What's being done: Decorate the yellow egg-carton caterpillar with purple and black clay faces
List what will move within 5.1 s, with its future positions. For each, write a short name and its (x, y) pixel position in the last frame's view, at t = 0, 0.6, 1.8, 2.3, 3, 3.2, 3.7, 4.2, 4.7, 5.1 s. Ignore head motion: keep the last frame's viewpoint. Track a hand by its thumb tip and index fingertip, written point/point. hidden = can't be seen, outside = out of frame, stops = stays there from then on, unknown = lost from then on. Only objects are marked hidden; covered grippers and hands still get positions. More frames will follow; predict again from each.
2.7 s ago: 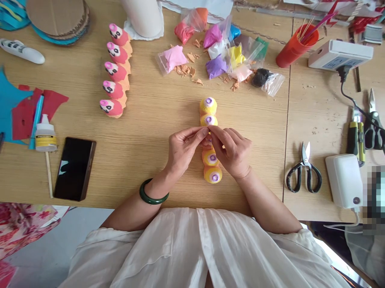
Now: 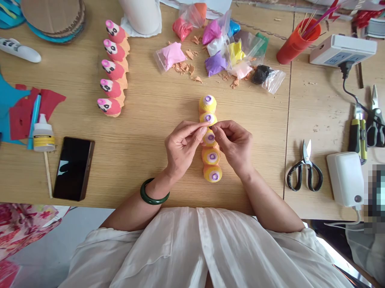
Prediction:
tiny black clay eye: (210, 127) (209, 127) (224, 105) (221, 101) (221, 101) (221, 102) (220, 104) stops
left hand: (207, 127)/(211, 123) (206, 128)/(212, 124) (197, 118)/(202, 115) (207, 104)/(205, 83) (214, 108)/(218, 91) (215, 108)/(220, 94) (214, 107)/(219, 93) (214, 107)/(219, 95) (217, 102)/(218, 95) (218, 102)/(218, 96)
right hand: (210, 126)/(212, 132) (209, 129)/(210, 132) (221, 103)/(225, 111) (221, 101)/(221, 103) (221, 100)/(222, 105) (222, 102)/(222, 106) (221, 105)/(221, 108) (220, 106)/(220, 110) (219, 106)/(219, 109) (223, 100)/(224, 104)

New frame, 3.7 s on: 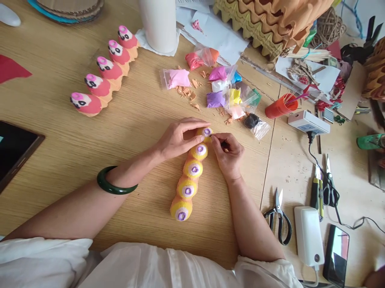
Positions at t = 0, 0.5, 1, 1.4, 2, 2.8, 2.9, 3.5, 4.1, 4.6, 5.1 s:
left hand: (205, 137)/(213, 126) (204, 137)/(212, 127) (209, 134)/(211, 127) (209, 134)/(211, 128) (210, 134)/(211, 128) (210, 135)/(210, 128) (209, 132)/(209, 127) (208, 137)/(209, 127) (206, 139)/(208, 126) (206, 139)/(209, 127) (193, 124)/(196, 115)
right hand: (212, 137)/(211, 140) (211, 138)/(210, 141) (210, 138)/(209, 140) (215, 134)/(215, 137) (212, 132)/(213, 140) (219, 130)/(213, 137) (220, 129)/(213, 137) (217, 130)/(210, 136) (220, 129)/(213, 136) (235, 126)/(223, 131) (236, 151)/(238, 147)

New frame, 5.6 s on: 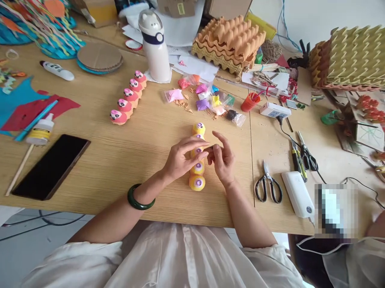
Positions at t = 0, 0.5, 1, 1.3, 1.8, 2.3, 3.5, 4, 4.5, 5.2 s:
small lump of black clay: hidden (205, 152) (202, 148) (200, 148) (200, 150) (216, 142) hidden hidden hidden hidden
left hand: (208, 152)/(211, 145) (203, 153)/(207, 151) (196, 145)/(199, 150) (199, 148)/(199, 152) (198, 147)/(198, 152) (197, 143)/(197, 153) (194, 144)/(198, 156) (204, 153)/(203, 147) (200, 150)/(201, 150) (199, 148)/(198, 150)
right hand: (215, 144)/(212, 132) (207, 151)/(202, 140) (201, 150)/(198, 146) (200, 152)/(195, 147) (199, 153)/(194, 149) (214, 141)/(212, 140) (207, 140)/(209, 154) (203, 143)/(204, 154) (203, 142)/(203, 157) (205, 140)/(202, 155)

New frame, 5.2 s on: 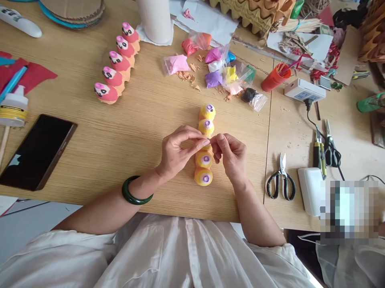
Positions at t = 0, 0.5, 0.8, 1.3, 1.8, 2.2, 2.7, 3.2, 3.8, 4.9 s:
left hand: (208, 140)/(207, 142) (211, 146)/(213, 139) (209, 145)/(216, 137) (207, 143)/(218, 137) (210, 147)/(211, 145) (210, 150)/(220, 140) (207, 143)/(214, 138) (209, 145)/(214, 133) (210, 144)/(214, 135) (207, 141)/(211, 138)
right hand: (217, 132)/(211, 149) (211, 139)/(209, 147) (211, 139)/(209, 148) (211, 137)/(209, 151) (210, 140)/(206, 151) (212, 144)/(209, 153) (211, 139)/(210, 147) (213, 138)/(212, 142) (217, 132)/(216, 145) (211, 135)/(211, 140)

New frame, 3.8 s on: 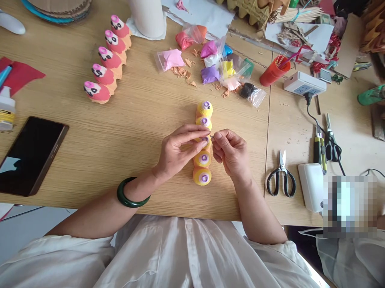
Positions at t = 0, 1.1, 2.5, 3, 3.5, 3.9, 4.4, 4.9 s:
left hand: (208, 142)/(212, 133) (205, 139)/(209, 136) stops
right hand: (215, 130)/(215, 143) (208, 133)/(209, 138) (205, 136)/(206, 144) (207, 135)/(208, 143) (203, 139)/(206, 145) stops

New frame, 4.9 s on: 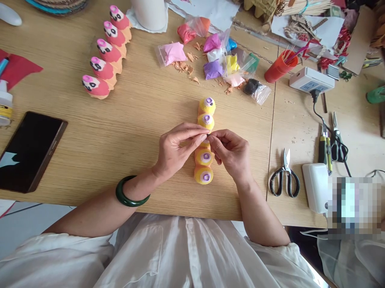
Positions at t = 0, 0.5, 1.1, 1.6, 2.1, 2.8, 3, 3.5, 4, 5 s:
tiny black clay eye: (208, 134) (208, 135) (208, 135) (207, 134) (209, 135) (208, 135) (208, 135) (205, 133) (206, 101) (213, 104)
left hand: (207, 136)/(212, 132) (207, 136)/(210, 135) (208, 136)/(209, 134) (207, 134)/(207, 134) (209, 136)/(212, 133) (211, 136)/(210, 134) (210, 135)/(208, 136) (206, 131)/(205, 135) (208, 98)/(203, 102) (215, 104)/(210, 105)
right hand: (205, 135)/(208, 140) (203, 136)/(206, 141) (205, 136)/(207, 140) (205, 136)/(207, 139) (207, 134)/(209, 140) (209, 134)/(210, 142) (205, 136)/(209, 142) (211, 130)/(210, 140) (223, 120)/(218, 127) (219, 127)/(214, 115)

